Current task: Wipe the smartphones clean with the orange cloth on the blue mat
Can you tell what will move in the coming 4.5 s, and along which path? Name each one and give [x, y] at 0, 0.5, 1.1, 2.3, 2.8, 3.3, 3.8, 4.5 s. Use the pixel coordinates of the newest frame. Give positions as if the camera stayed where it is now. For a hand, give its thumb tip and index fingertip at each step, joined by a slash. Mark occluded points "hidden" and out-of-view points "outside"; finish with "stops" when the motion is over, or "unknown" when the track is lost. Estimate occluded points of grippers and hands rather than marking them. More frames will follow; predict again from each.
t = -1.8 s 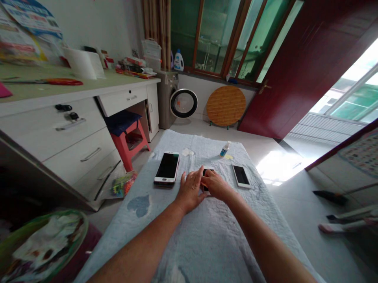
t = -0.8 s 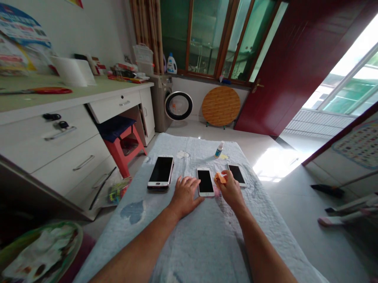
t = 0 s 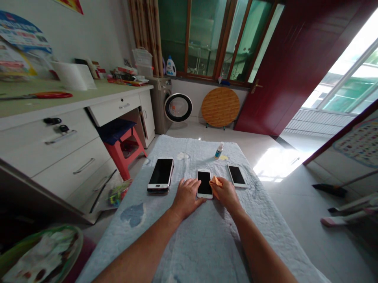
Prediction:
orange cloth: [216, 182] [214, 182] [210, 181] [200, 192] [206, 183] [197, 197] [205, 203] [207, 193]
left hand: [207, 199]/[203, 183] [207, 199]/[203, 183] [198, 192]/[200, 174] [206, 200]/[200, 191] [203, 202]/[200, 188] [201, 203]/[200, 181] [205, 207]/[202, 188] [197, 195]/[201, 188]

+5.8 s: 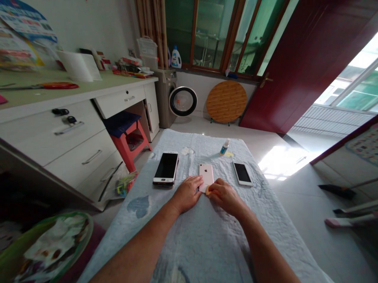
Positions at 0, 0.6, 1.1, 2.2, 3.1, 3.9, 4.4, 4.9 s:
orange cloth: [209, 193] [200, 192] [208, 191] [213, 181] [212, 183] [209, 164] [197, 164] [208, 164]
right hand: [212, 195]/[208, 195] [203, 191]/[200, 192] [211, 194]/[208, 192] [214, 180]/[213, 181] [215, 183]/[215, 184] [210, 164]/[209, 164] [199, 164]/[197, 164] [209, 164]/[208, 164]

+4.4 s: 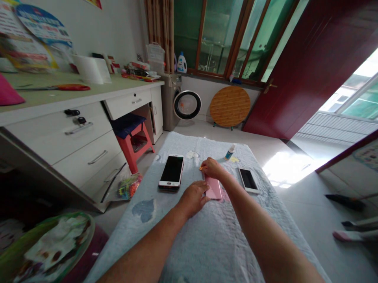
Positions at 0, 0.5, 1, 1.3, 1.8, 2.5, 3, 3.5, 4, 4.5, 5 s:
orange cloth: [202, 168] [213, 169] [203, 168] [204, 168] [201, 171] [202, 170] [203, 182] [207, 182] [212, 182] [206, 169] [213, 169]
left hand: [208, 199]/[211, 189] [209, 198]/[211, 189] [209, 199]/[211, 188] [209, 198]/[211, 188] [209, 199]/[209, 189] [209, 199]/[209, 188] [211, 196]/[203, 182] [205, 195]/[206, 177] [209, 197]/[208, 177] [211, 198]/[213, 190] [211, 199]/[212, 191]
right hand: [204, 169]/[202, 168] [215, 168]/[213, 169] [205, 168]/[202, 168] [206, 167]/[203, 168] [204, 172]/[200, 173] [203, 171]/[201, 172] [204, 183]/[201, 184] [205, 197]/[201, 200] [215, 183]/[210, 184] [207, 170]/[206, 171] [213, 170]/[212, 172]

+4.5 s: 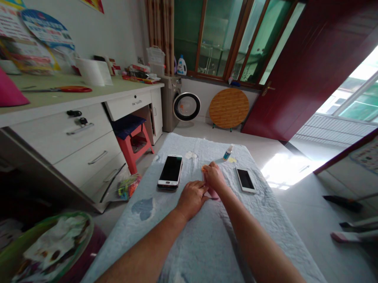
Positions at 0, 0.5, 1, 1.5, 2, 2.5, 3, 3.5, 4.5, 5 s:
orange cloth: [204, 169] [212, 169] [205, 182] [204, 169] [208, 175] [211, 173] [206, 175] [209, 194] [210, 184] [208, 194]
right hand: [205, 170]/[204, 172] [211, 171]/[210, 172] [207, 182]/[204, 185] [206, 171]/[205, 173] [209, 176]/[208, 179] [212, 175]/[210, 177] [206, 177]/[204, 180] [211, 197]/[208, 199] [210, 186]/[208, 189] [212, 199]/[208, 202]

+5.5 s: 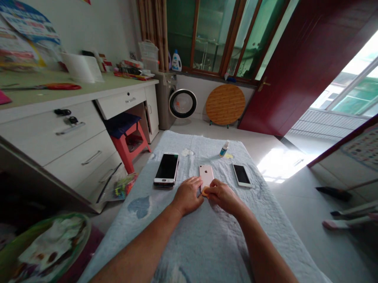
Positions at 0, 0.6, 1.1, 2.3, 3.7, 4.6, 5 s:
orange cloth: [205, 191] [209, 174] [200, 164] [201, 180] [215, 198] [223, 175] [226, 178]
left hand: [200, 195]/[205, 183] [204, 194]/[206, 183] [205, 193]/[207, 183] [202, 192]/[201, 172] [205, 192]/[205, 182] stops
right hand: [210, 195]/[205, 197] [210, 177]/[207, 177] [201, 169]/[200, 170] [203, 184]/[201, 186] [213, 189]/[212, 198] [222, 178]/[222, 179] [227, 176]/[226, 172]

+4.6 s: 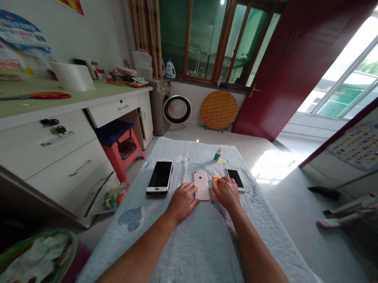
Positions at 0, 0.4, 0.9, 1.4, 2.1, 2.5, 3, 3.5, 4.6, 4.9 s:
rose gold smartphone with white front: [201, 185] [201, 185] [200, 184] [199, 182] [205, 177] [230, 170] [236, 176] stops
orange cloth: [215, 181] [217, 184] [222, 185] stops
left hand: [197, 199]/[200, 190] [198, 199]/[200, 190] [200, 199]/[199, 190] [200, 199]/[199, 195] [202, 197]/[206, 187] [199, 195]/[205, 186] [199, 195]/[205, 188] [197, 195]/[203, 189] [196, 193]/[203, 186] [196, 191]/[204, 182]
right hand: [215, 184]/[216, 184] [220, 181]/[220, 177] [206, 188]/[203, 185] [201, 187]/[199, 183] [205, 187]/[207, 178] [224, 178]/[232, 167] [234, 182]/[242, 173] [231, 181]/[240, 174] [234, 184]/[241, 177] [231, 180]/[235, 172]

